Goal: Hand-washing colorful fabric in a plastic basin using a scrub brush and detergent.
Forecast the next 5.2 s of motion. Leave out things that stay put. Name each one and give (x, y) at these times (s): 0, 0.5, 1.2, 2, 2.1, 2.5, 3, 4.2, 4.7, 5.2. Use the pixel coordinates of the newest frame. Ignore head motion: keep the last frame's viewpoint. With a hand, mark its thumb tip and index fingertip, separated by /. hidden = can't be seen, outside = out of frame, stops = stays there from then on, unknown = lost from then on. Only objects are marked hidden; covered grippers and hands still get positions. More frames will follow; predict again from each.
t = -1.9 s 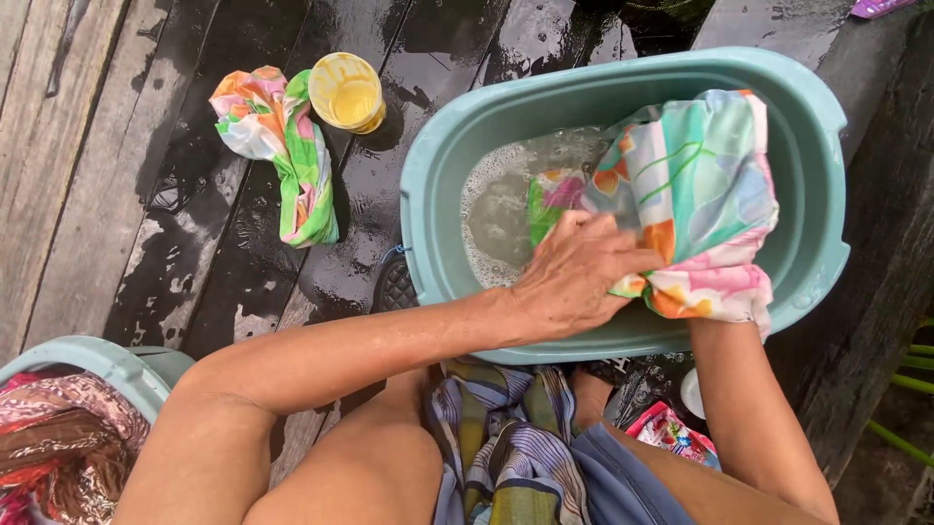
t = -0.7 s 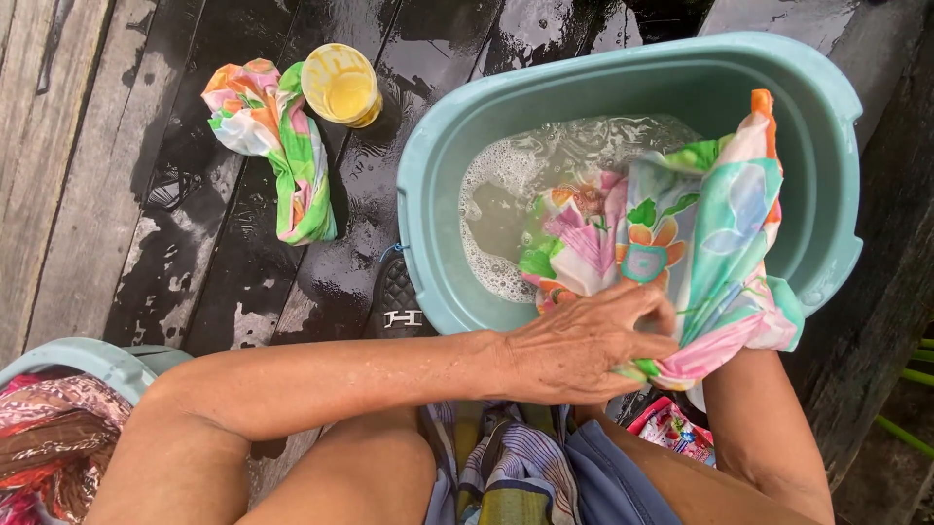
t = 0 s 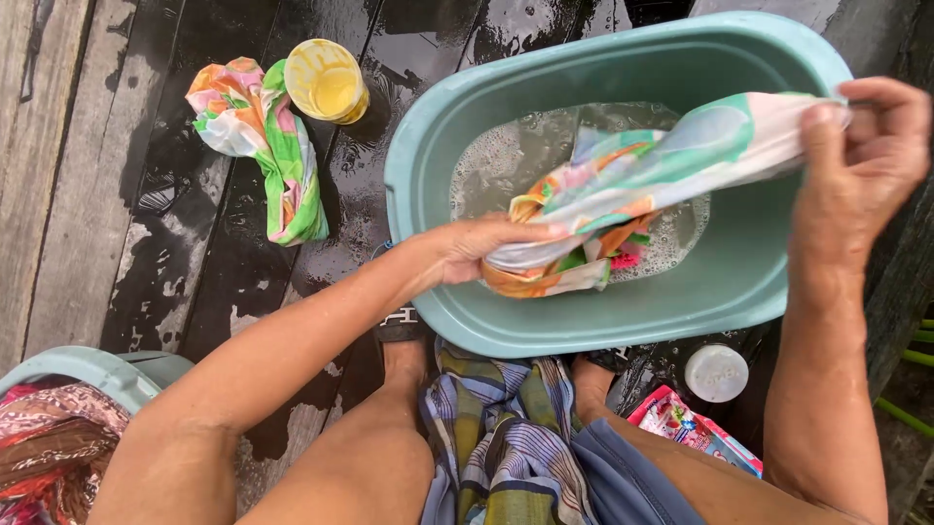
colorful floral fabric: (620, 190) (557, 183) (559, 180) (544, 181) (543, 181) (542, 176) (536, 179) (542, 192) (541, 186) (543, 184)
left hand: (543, 212)/(558, 212) (545, 217)/(545, 211) (514, 149)/(542, 153) (524, 148)/(549, 150) (522, 147)/(556, 163) (516, 154)/(531, 148) (541, 188)/(554, 184) (544, 206)/(550, 190) (533, 198)/(547, 197) (564, 225)/(555, 195)
right hand: (811, 114)/(819, 109) (594, 199)/(611, 184) (657, 172)/(676, 163) (639, 184)/(633, 181) (620, 198)/(614, 181) (568, 244)/(571, 234) (569, 201)/(576, 180) (611, 179)/(597, 189) (585, 215)/(597, 202) (603, 193)/(580, 192)

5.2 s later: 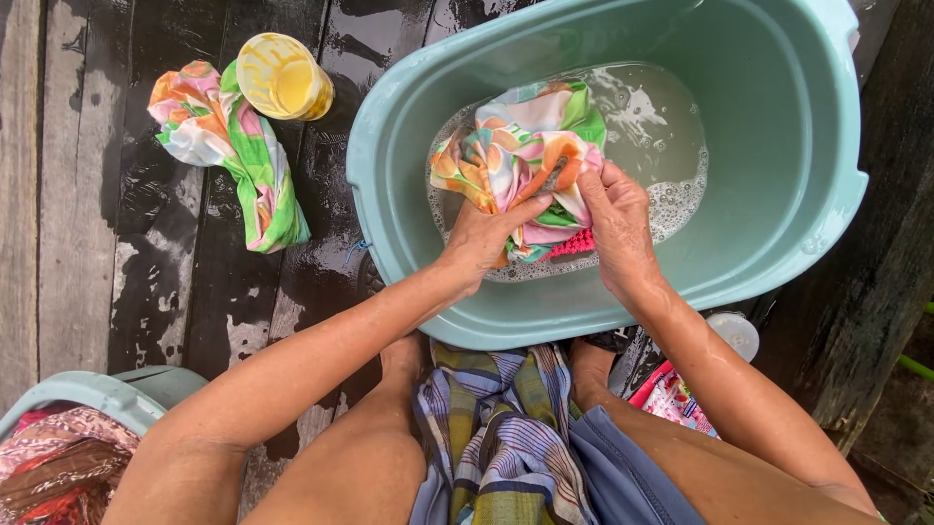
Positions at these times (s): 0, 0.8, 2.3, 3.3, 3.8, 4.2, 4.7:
colorful floral fabric: (522, 163) (519, 165) (558, 144) (552, 153) (546, 177) (601, 158) (597, 173)
pink scrub brush: (572, 244) (572, 244) (653, 162) (597, 115) (550, 149) (478, 191) (468, 198)
left hand: (546, 205)/(537, 174) (525, 199)/(541, 178) (465, 256)/(451, 228) (466, 278)/(474, 241) (465, 290)/(467, 256) (482, 298)/(484, 267) (504, 313)/(482, 274)
right hand: (586, 168)/(563, 169) (580, 215)/(584, 177) (640, 152)/(630, 133) (583, 156)/(562, 124) (543, 174)/(521, 138) (509, 199)/(488, 162) (502, 211)/(483, 172)

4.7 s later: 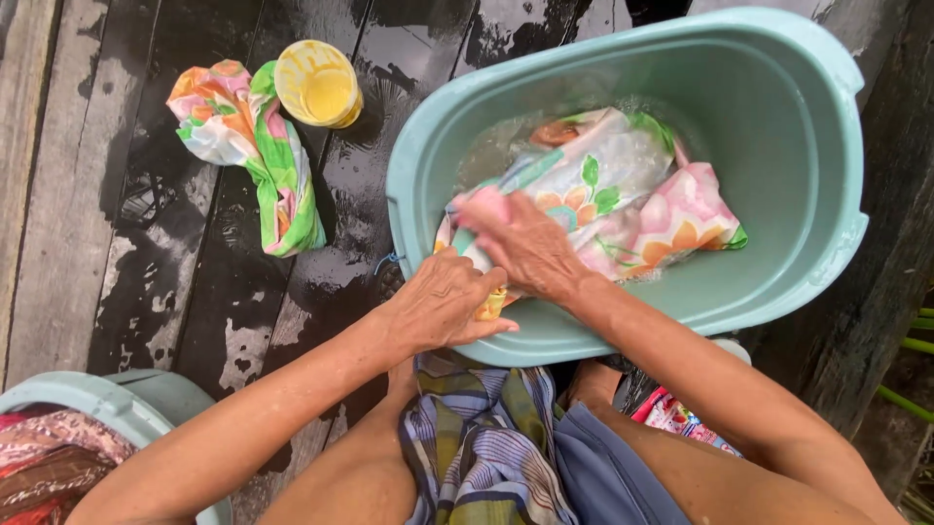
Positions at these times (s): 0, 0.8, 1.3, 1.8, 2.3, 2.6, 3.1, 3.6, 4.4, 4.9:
colorful floral fabric: (606, 193) (565, 220) (558, 230) (550, 232) (570, 224) (567, 208) (569, 161) (563, 208) (566, 212) (566, 216)
pink scrub brush: (487, 213) (651, 114) (662, 118) (615, 152) (621, 167) (666, 191) (778, 181) (531, 180) (670, 141) (663, 131)
left hand: (508, 325)/(488, 285) (495, 328)/(481, 300) (488, 332)/(468, 313) (495, 310)/(473, 284) (536, 239)/(530, 169) (585, 113)/(571, 119) (467, 128)/(487, 133) (460, 270)/(445, 271) (435, 281)/(418, 286) (431, 280)/(417, 287)
right hand: (508, 224)/(492, 185) (622, 140)/(608, 101) (627, 148)/(624, 119) (587, 174)/(581, 151) (626, 144)/(612, 139) (678, 163)/(664, 141) (787, 150)/(767, 152) (546, 197)/(516, 165) (638, 149)/(638, 110) (629, 141)/(627, 108)

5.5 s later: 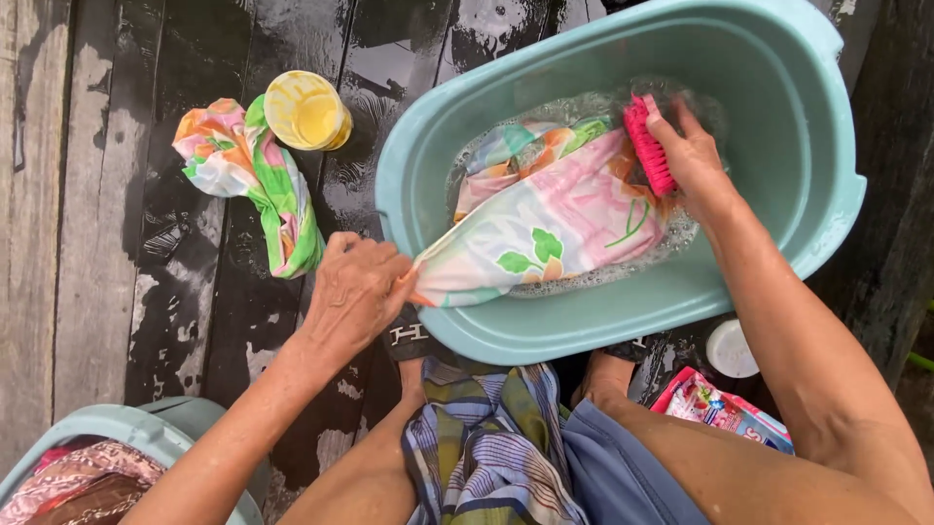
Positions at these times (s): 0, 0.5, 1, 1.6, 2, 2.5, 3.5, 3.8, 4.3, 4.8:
colorful floral fabric: (547, 216) (553, 169) (542, 143) (553, 159) (544, 189) (532, 201) (557, 194) (594, 173) (603, 187) (585, 211)
pink scrub brush: (651, 146) (768, 124) (637, 283) (670, 202) (682, 170) (624, 135) (604, 134) (465, 224) (498, 199) (635, 122)
left hand: (414, 273)/(401, 283) (365, 147)/(396, 182) (556, 198)/(591, 155) (542, 179)/(558, 227) (463, 282)/(471, 273) (477, 306)/(465, 294) (498, 309)/(490, 299) (508, 315)/(491, 308) (519, 320)/(513, 317) (518, 283)/(519, 211)
right hand: (648, 121)/(643, 117) (815, 90)/(764, 78) (733, 273)/(618, 198) (606, 194)/(615, 166) (658, 178)/(684, 127) (602, 160)/(600, 116) (576, 152)/(568, 133) (486, 244)/(461, 214) (507, 216)/(498, 174) (626, 114)/(644, 86)

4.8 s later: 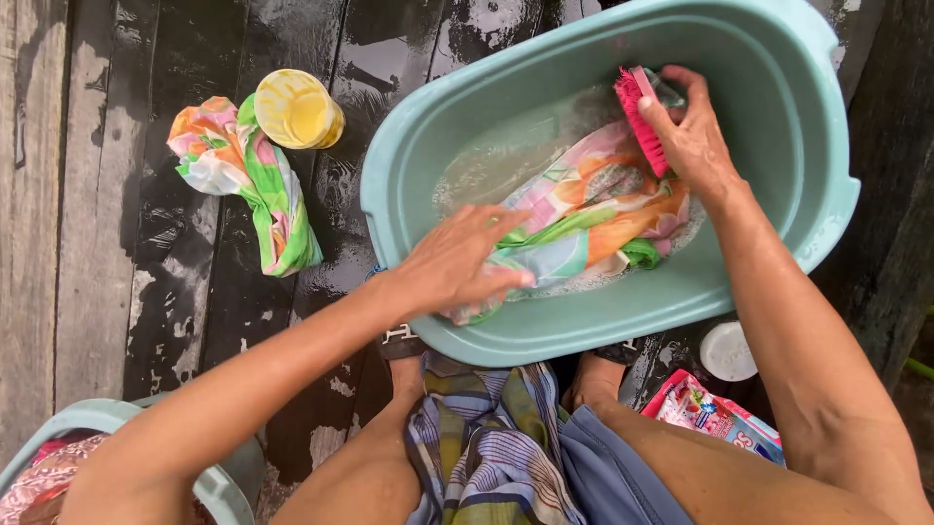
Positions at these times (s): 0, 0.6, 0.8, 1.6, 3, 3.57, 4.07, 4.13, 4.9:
colorful floral fabric: (591, 211) (559, 210) (541, 219) (545, 191) (520, 204) (579, 184) (536, 190) (523, 191) (607, 145)
pink scrub brush: (644, 121) (647, 135) (621, 147) (800, 79) (567, 146) (527, 186) (648, 148) (639, 181) (901, 123)
left hand: (522, 283)/(524, 211) (504, 227)/(506, 167) (567, 175)/(547, 160) (445, 247)/(451, 202) (463, 281)/(451, 257) (467, 284)/(456, 253) (462, 220)/(462, 201) (477, 166)/(488, 163) (503, 113)/(507, 115)
right hand: (634, 114)/(653, 84) (662, 116)/(641, 95) (638, 130)/(609, 98) (828, 43)/(775, 40) (551, 184)/(541, 144) (538, 196)/(528, 158) (643, 141)/(641, 97) (638, 169)/(632, 102) outside/(913, 128)

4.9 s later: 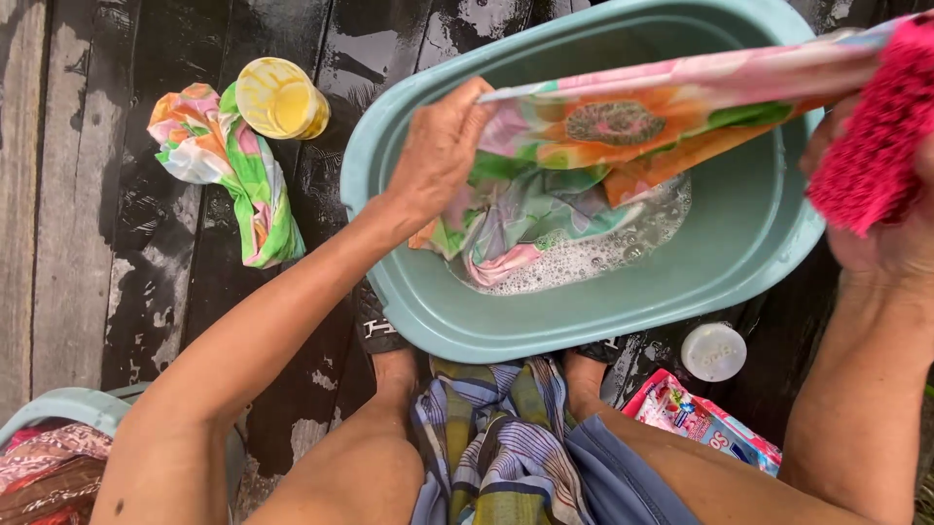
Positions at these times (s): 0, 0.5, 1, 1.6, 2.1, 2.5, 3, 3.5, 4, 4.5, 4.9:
colorful floral fabric: (598, 146) (533, 206) (526, 208) (569, 185) (521, 207) (538, 204) (543, 202) (537, 188) (537, 200) stops
pink scrub brush: (880, 131) (623, 145) (559, 139) (494, 185) (511, 172) (633, 130) (641, 132) (619, 157) stops
left hand: (496, 111)/(500, 113) (462, 236)/(455, 212) (458, 237)/(461, 219) (463, 242)/(458, 229) (461, 250)/(452, 245) (447, 260)/(444, 253) (488, 238)/(496, 221) (493, 202)/(493, 163) (519, 162)/(530, 141) (520, 194)/(527, 191) (535, 198)/(539, 200)
right hand: outside/(891, 137) (625, 129)/(636, 81) (549, 172)/(553, 138) (522, 211)/(502, 175) (536, 196)/(516, 158) (633, 144)/(634, 101) (620, 170)/(624, 144) (618, 136)/(621, 141) (576, 198)/(584, 172) (589, 180)/(582, 161) (579, 180)/(572, 174)

